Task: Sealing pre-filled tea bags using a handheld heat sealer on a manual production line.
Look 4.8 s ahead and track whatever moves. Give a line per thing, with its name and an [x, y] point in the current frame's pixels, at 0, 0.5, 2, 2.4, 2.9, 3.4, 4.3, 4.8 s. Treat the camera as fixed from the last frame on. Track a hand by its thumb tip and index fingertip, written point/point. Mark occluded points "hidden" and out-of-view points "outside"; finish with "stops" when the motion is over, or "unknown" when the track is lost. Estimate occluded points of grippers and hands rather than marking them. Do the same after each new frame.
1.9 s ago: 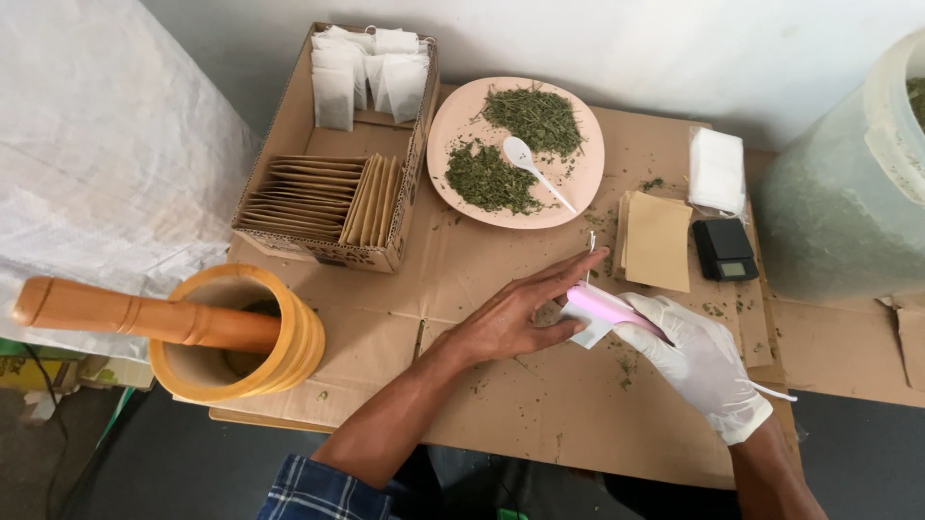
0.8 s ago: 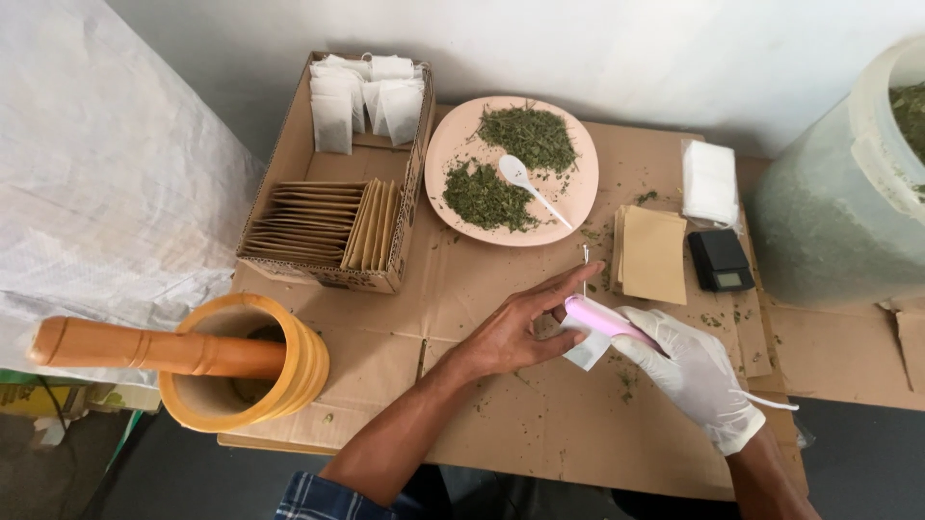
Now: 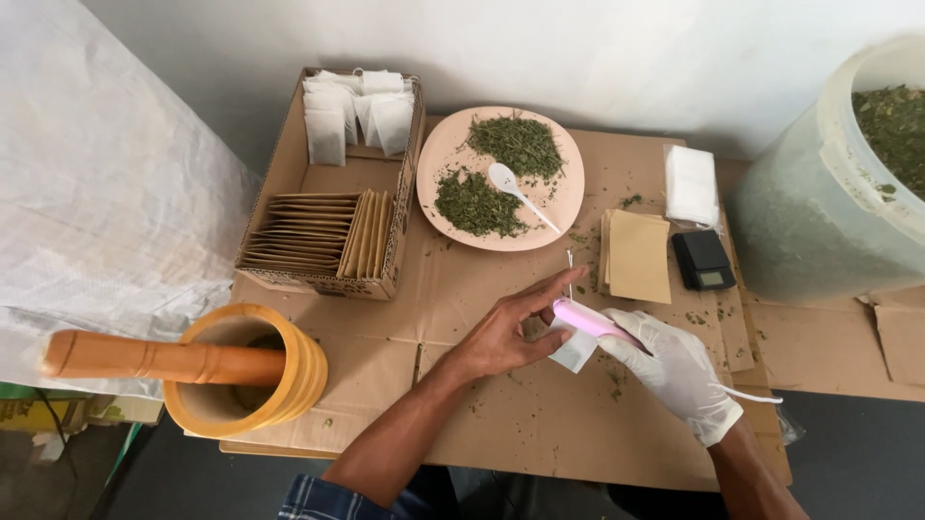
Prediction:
pink handheld heat sealer: [603, 328] [602, 329] [609, 333] [609, 336] [610, 335] [608, 330] [608, 332] [635, 321]
white filled tea bag: [574, 347] [574, 349] [580, 342] [580, 343] [580, 343] [580, 342] [580, 344] [539, 290]
left hand: [569, 337]/[578, 270] [568, 337]/[577, 272] [571, 338]/[584, 275] [572, 336]/[586, 273] [572, 337]/[584, 273] [571, 337]/[580, 272] [572, 339]/[582, 272] [530, 294]/[520, 228]
right hand: [601, 341]/[608, 310] [603, 342]/[608, 312] [609, 337]/[598, 329] [607, 338]/[594, 338] [607, 335]/[597, 329] [601, 344]/[609, 316] [597, 345]/[606, 316] [624, 342]/[636, 307]

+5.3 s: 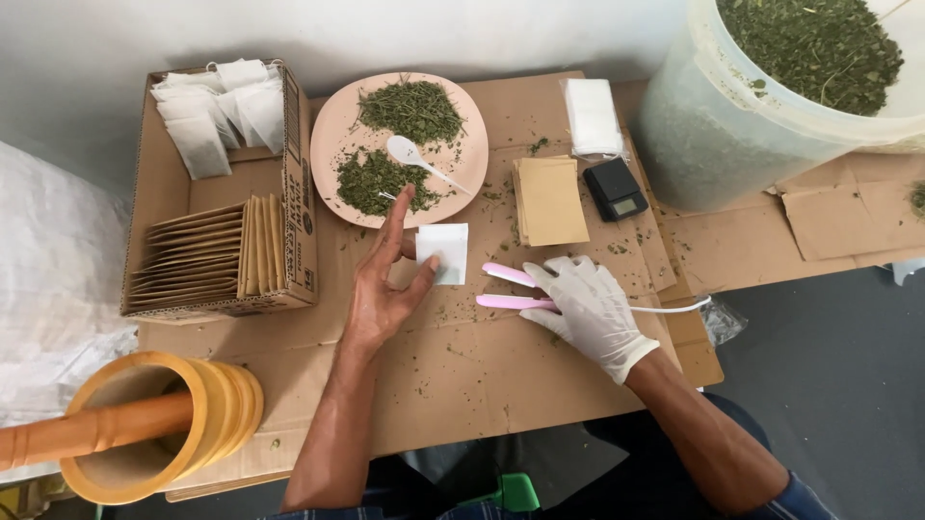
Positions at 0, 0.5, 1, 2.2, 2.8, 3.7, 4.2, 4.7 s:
white filled tea bag: [442, 254] [444, 255] [443, 255] [446, 263] [441, 258] [487, 297] [487, 298] [545, 236]
brown kraft paper pouch: [552, 201] [552, 201] [552, 201] [550, 212] [522, 190] [473, 328] [472, 332] [464, 296]
left hand: [434, 262]/[405, 195] [433, 262]/[405, 195] [435, 260]/[407, 195] [439, 267]/[415, 200] [433, 263]/[401, 195] [476, 298]/[464, 214] [478, 301]/[474, 226] [454, 279]/[404, 199]
right hand: [530, 315]/[528, 271] [526, 321]/[529, 265] [559, 263]/[552, 229] [550, 246]/[554, 233] [584, 179]/[566, 189] [508, 269]/[507, 289] [494, 285]/[494, 268] [542, 217]/[533, 169]

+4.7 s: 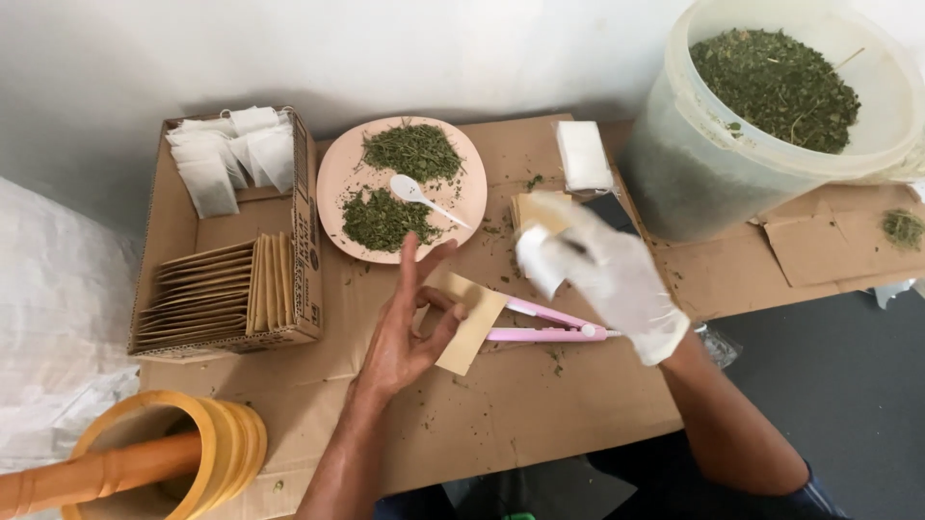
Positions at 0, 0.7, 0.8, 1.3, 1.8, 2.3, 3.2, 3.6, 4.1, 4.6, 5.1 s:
white filled tea bag: [541, 263] [537, 293] [536, 296] [534, 314] [537, 319] [530, 334] [544, 332] [536, 324] hidden hidden hidden
brown kraft paper pouch: [465, 322] [496, 317] [500, 318] [516, 290] [515, 301] [515, 311] [509, 305] [511, 329] [517, 339] [521, 338] [523, 331]
left hand: [455, 307]/[407, 232] [487, 308]/[479, 218] [492, 311]/[494, 224] [521, 316]/[540, 270] [510, 321]/[521, 274] [505, 332]/[524, 279] [510, 347]/[528, 252] [512, 366]/[521, 288] [521, 370]/[532, 302] [520, 365]/[540, 294] [530, 358]/[530, 293]
right hand: [537, 245]/[527, 201] [513, 311]/[509, 302] [519, 308]/[511, 300] [523, 288]/[531, 292] [524, 292]/[525, 292] [530, 295]/[521, 301] [537, 305]/[524, 290] [538, 329]/[529, 311] [529, 340]/[522, 327] [537, 326]/[520, 317] [542, 319]/[516, 306]

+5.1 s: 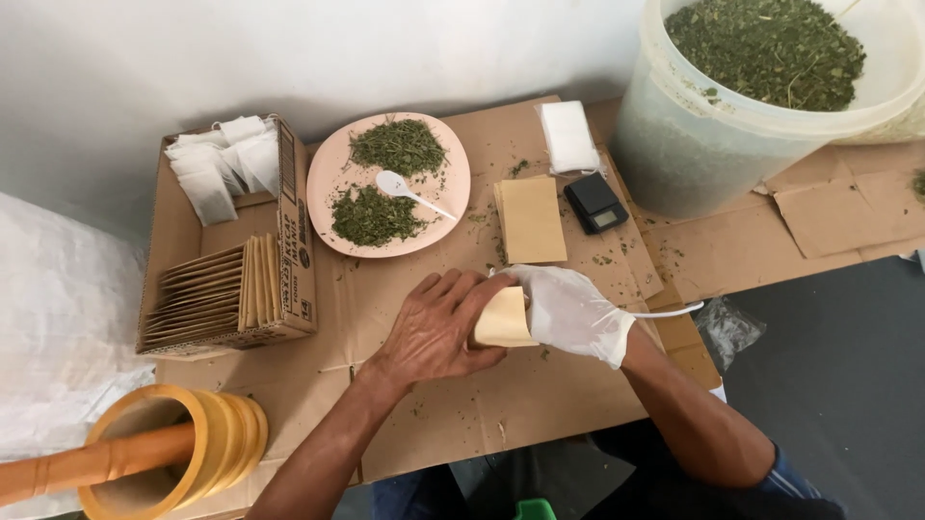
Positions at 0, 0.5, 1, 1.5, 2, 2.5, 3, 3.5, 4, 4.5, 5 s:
white filled tea bag: hidden [530, 270] [524, 285] [514, 271] [509, 272] [491, 270] [484, 273] [484, 274] [479, 282] [480, 283] [481, 296]
brown kraft paper pouch: [503, 319] [478, 314] [481, 317] [485, 312] [481, 310] [476, 299] [470, 297] [474, 300] [472, 302] [468, 298] [466, 298]
left hand: [508, 346]/[505, 281] [493, 344]/[475, 274] [497, 347]/[475, 275] [505, 347]/[477, 269] [504, 345]/[473, 269] [497, 330]/[460, 257] [496, 320]/[454, 254] [500, 322]/[457, 258] [500, 320]/[458, 260] [493, 318]/[454, 259] [483, 309]/[456, 259]
right hand: [521, 307]/[497, 295] [537, 284]/[526, 257] [531, 284]/[520, 266] [514, 268]/[501, 254] [511, 270]/[499, 264] [501, 292]/[495, 276] [499, 299]/[485, 280] [498, 298]/[491, 284] [488, 293]/[471, 262] [494, 300]/[487, 277] [483, 325]/[467, 293]

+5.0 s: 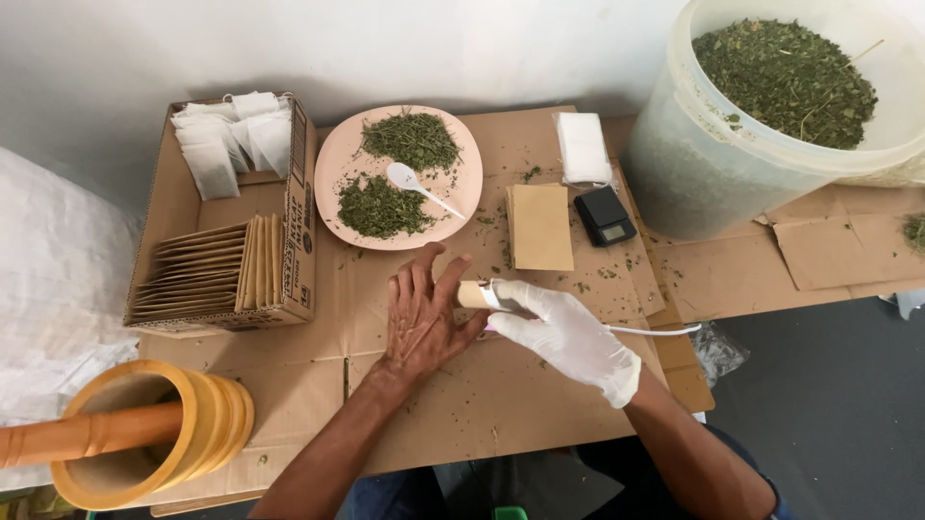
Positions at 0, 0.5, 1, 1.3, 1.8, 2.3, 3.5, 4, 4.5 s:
brown kraft paper pouch: [476, 295] [480, 294] [477, 288] [476, 272] [484, 280] [493, 288] [497, 306] [476, 297] [486, 301]
left hand: [489, 308]/[469, 254] [494, 310]/[479, 257] [486, 306]/[462, 243] [417, 275]/[426, 250] [434, 285]/[438, 256] [438, 290]/[448, 264] [465, 324]/[474, 319] [465, 316]/[471, 305] [490, 321]/[499, 299]
right hand: [493, 323]/[478, 290] [469, 322]/[474, 283] [485, 320]/[468, 282] [502, 302]/[486, 272] [511, 321]/[474, 287] [515, 333]/[479, 294] [519, 335]/[491, 314] [502, 324]/[478, 311] [509, 327]/[484, 314]

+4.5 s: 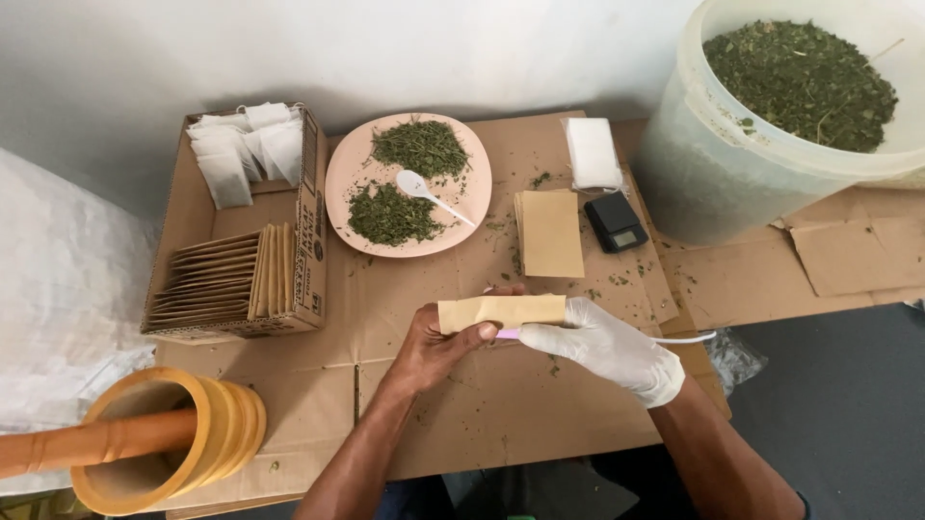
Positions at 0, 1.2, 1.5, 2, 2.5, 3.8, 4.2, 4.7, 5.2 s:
brown kraft paper pouch: [500, 312] [458, 307] [459, 309] [500, 334] [493, 353] [493, 375] [490, 372] [487, 370] [489, 358]
left hand: [504, 332]/[513, 310] [448, 328]/[453, 300] [456, 337]/[450, 311] [473, 342]/[481, 317] [486, 331]/[490, 320] [481, 334]/[487, 323] [475, 324]/[480, 323] [478, 331]/[485, 326] [470, 317]/[480, 320]
right hand: [523, 337]/[498, 325] [520, 338]/[514, 302] [518, 322]/[502, 307] [540, 318]/[522, 278] [505, 342]/[501, 312] [502, 328]/[494, 332] [504, 336]/[501, 326] [503, 336]/[501, 328] [507, 326]/[502, 325]

